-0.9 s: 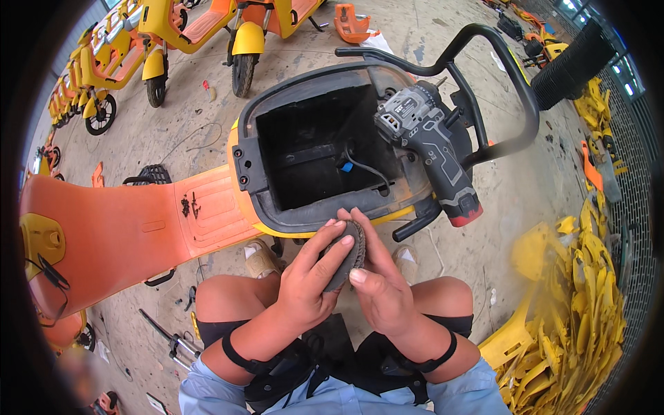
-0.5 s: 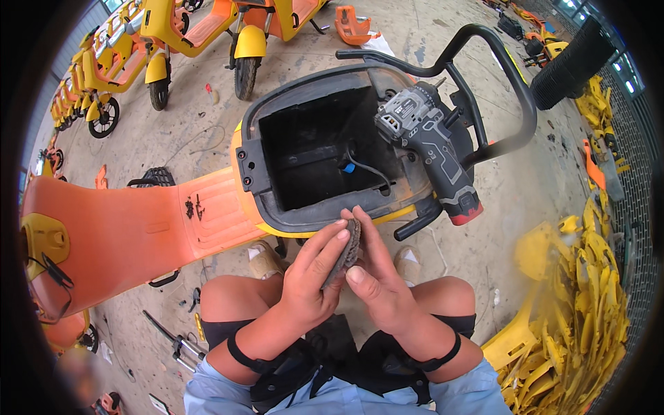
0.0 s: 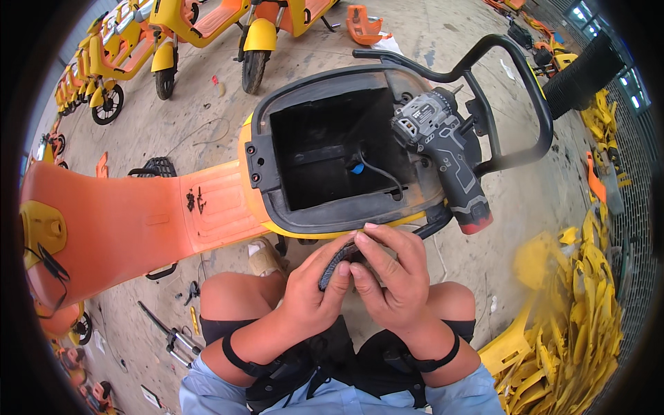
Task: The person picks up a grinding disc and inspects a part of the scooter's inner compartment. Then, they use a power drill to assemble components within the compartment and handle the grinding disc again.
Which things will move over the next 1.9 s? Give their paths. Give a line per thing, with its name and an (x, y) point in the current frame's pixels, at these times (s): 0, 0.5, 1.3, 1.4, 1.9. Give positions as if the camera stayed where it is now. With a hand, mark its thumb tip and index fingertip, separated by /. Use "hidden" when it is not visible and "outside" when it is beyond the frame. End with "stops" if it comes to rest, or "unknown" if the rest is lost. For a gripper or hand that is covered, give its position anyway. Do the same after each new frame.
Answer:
dark gray grinding disc: (338, 262) (335, 259) (348, 257) stops
right hand: (353, 268)/(357, 236) (352, 265)/(351, 240) (356, 262)/(366, 255) (358, 261)/(367, 256) (359, 262)/(372, 261)

